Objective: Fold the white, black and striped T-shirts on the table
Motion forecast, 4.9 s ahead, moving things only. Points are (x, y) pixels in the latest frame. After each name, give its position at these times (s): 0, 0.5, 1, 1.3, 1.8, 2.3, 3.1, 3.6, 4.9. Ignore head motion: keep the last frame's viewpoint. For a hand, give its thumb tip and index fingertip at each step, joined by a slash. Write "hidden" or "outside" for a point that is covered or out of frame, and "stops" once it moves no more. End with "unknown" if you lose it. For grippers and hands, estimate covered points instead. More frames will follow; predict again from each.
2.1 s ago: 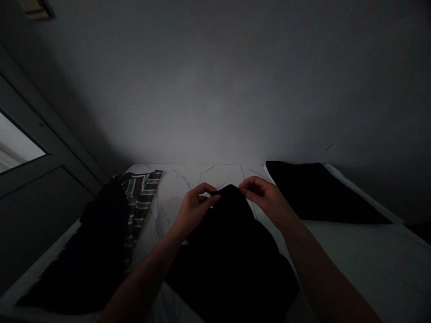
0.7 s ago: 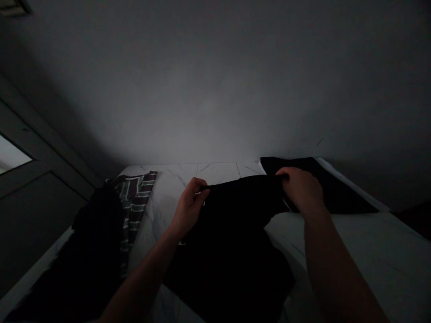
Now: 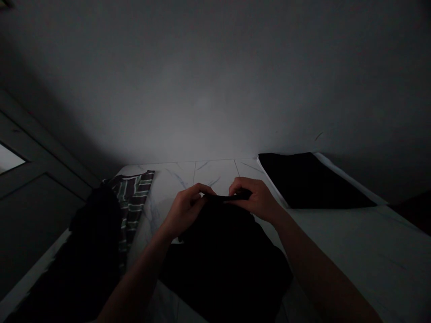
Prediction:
black T-shirt: (226, 258) (226, 259) (226, 271) (224, 264) (217, 234) (180, 141) (198, 201) (203, 268) (217, 215)
left hand: (205, 200)/(213, 196) (203, 193)/(212, 193) (202, 194)/(204, 194) (208, 203)/(209, 200) (163, 157)/(168, 155) outside/(93, 5) unknown
right hand: (223, 200)/(230, 199) (231, 195)/(229, 197) (203, 218)/(202, 213) (217, 202)/(218, 204) (246, 172)/(247, 168) (292, 50)/(275, 41) outside/(392, 130) (311, 107)/(299, 124) (241, 158)/(240, 158)

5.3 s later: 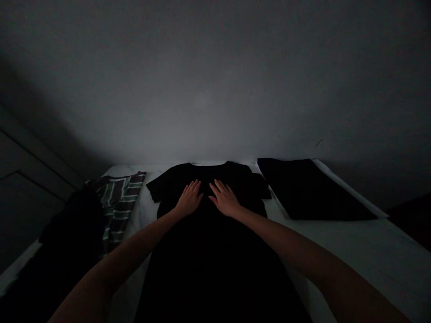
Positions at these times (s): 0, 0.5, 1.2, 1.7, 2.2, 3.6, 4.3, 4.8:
black T-shirt: (210, 229) (210, 229) (213, 233) (214, 233) (216, 234) (212, 233) (206, 233) (213, 216)
left hand: (199, 194)/(199, 183) (192, 228)/(195, 211) outside/(154, 305) (120, 318)/(126, 299) outside/(137, 301) (185, 212)/(181, 199) (171, 180)/(171, 178) (156, 174)/(154, 173)
right hand: (212, 196)/(212, 185) (216, 230)/(215, 212) outside/(280, 314) outside/(294, 314) outside/(298, 314) (225, 207)/(229, 194) (199, 184)/(198, 182) (176, 178)/(177, 173)

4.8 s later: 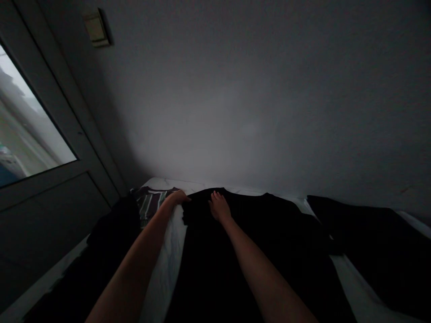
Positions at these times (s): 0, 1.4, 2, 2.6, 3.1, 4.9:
black T-shirt: (248, 256) (242, 263) (236, 248) (231, 251) (235, 264) (267, 301)
left hand: (190, 191)/(188, 190) (266, 208)/(263, 199) (307, 216)/(295, 203) (313, 222)/(301, 208) (314, 222)/(301, 208) (193, 319)/(201, 302)
right hand: (210, 200)/(211, 194) (315, 214)/(311, 210) (314, 205)/(313, 205) (322, 218)/(332, 216) (334, 230)/(328, 224) (215, 187)/(212, 184)

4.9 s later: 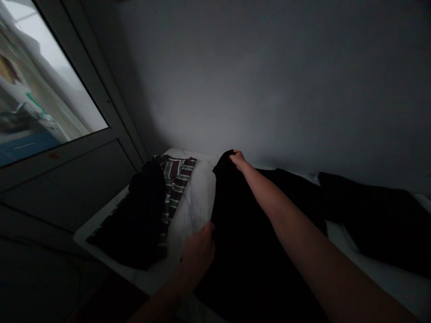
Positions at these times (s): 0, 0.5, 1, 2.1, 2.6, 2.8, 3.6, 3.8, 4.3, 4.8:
black T-shirt: (263, 238) (273, 247) (275, 253) (263, 231) (259, 237) (259, 237) (259, 237) (259, 237) (269, 229) (272, 234)
left hand: (207, 240)/(213, 233) (224, 261)/(232, 252) (215, 308)/(238, 306) (238, 171)/(241, 165) (242, 172)/(241, 164) (243, 172)/(243, 165) (242, 174)/(241, 169) (266, 176)/(265, 173) (350, 202)/(348, 196) (326, 175)/(324, 179)
right hand: (228, 157)/(225, 155) (252, 170)/(250, 170) (249, 167)/(253, 168) (240, 179)/(238, 173) (256, 181)/(261, 183) (240, 190)/(239, 180) (286, 244)/(281, 230) (319, 243)/(324, 235) (322, 221)/(325, 218) (313, 221)/(321, 226)

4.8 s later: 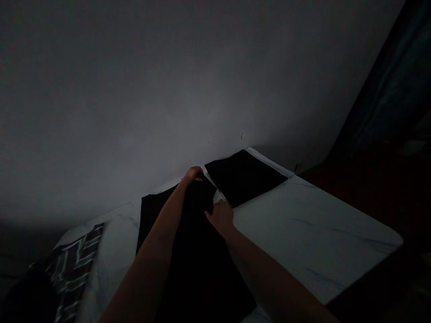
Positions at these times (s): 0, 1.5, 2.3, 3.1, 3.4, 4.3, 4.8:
black T-shirt: (187, 247) (176, 259) (176, 251) (172, 257) (171, 267) (178, 282) (176, 283)
left hand: (202, 171)/(204, 174) (181, 182)/(178, 180) (186, 180)/(186, 177) outside/(215, 302) outside outside outside
right hand: (206, 212)/(214, 210) (193, 260)/(194, 246) (190, 235)/(188, 229) (227, 308)/(216, 296) outside/(209, 314) (237, 317)/(225, 317) outside

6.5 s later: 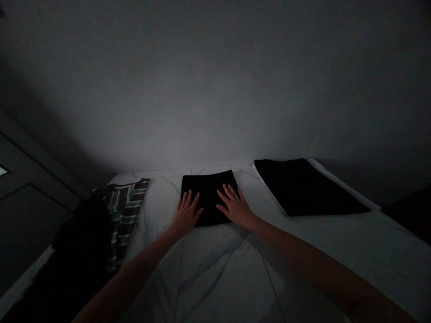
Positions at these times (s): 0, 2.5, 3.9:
black T-shirt: (210, 197) (307, 182) (269, 178)
left hand: (200, 207)/(198, 193) (286, 191)/(278, 181) (103, 206)/(98, 201)
right hand: (216, 204)/(217, 190) (318, 179)/(321, 175) (244, 210)/(235, 201)

